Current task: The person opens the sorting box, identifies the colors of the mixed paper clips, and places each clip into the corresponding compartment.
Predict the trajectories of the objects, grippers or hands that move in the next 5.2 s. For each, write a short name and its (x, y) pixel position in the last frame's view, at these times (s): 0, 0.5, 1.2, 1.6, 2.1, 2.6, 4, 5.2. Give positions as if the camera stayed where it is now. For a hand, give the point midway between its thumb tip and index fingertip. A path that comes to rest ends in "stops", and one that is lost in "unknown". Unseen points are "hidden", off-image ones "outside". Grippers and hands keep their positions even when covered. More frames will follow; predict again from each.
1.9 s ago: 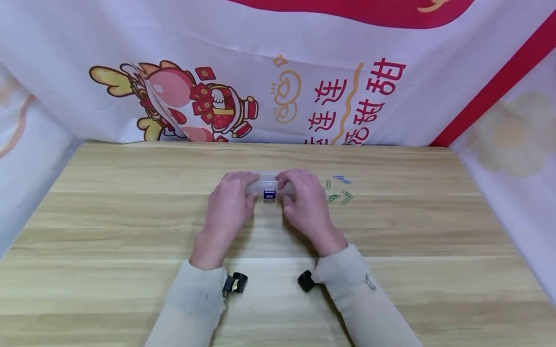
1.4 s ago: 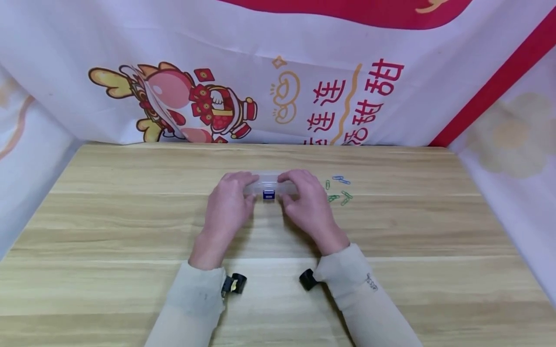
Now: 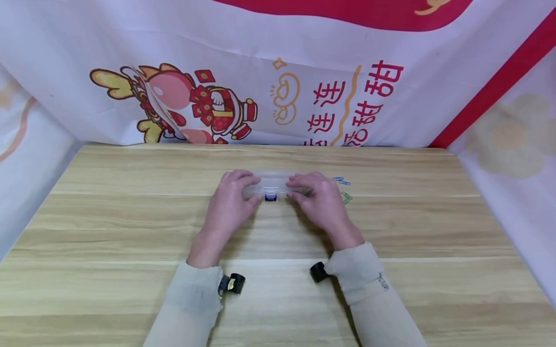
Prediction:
right hand: (283, 189) (283, 188) (284, 188) (285, 188) (285, 189) (289, 187) (301, 166) (303, 164)

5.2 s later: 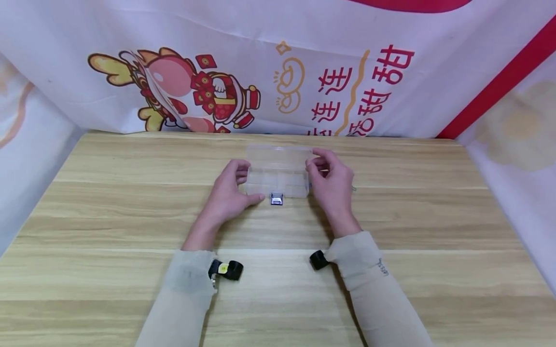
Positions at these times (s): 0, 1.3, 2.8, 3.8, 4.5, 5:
right hand: (306, 155) (308, 158) (349, 185) stops

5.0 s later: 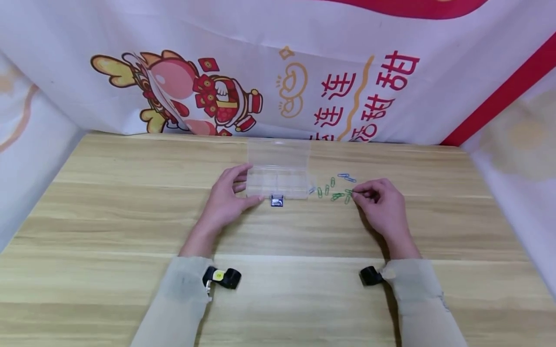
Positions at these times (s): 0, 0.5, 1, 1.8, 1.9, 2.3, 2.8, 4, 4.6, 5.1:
green paper clip: (349, 191) (350, 190) (354, 186) (303, 182) (303, 182) (303, 182) (303, 185) (300, 190) stops
right hand: (350, 191) (352, 191) (357, 186) (305, 183) (303, 183) (305, 183) (304, 186) (332, 179) (340, 185) (351, 185)

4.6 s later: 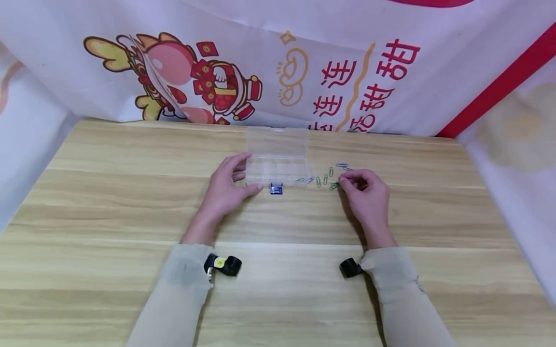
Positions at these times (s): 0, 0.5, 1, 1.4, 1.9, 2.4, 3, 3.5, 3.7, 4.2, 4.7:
right hand: (339, 176) (350, 176) (344, 181) (342, 182) (342, 183) (343, 185) (344, 187) (346, 185) (345, 187) (346, 187) (348, 179)

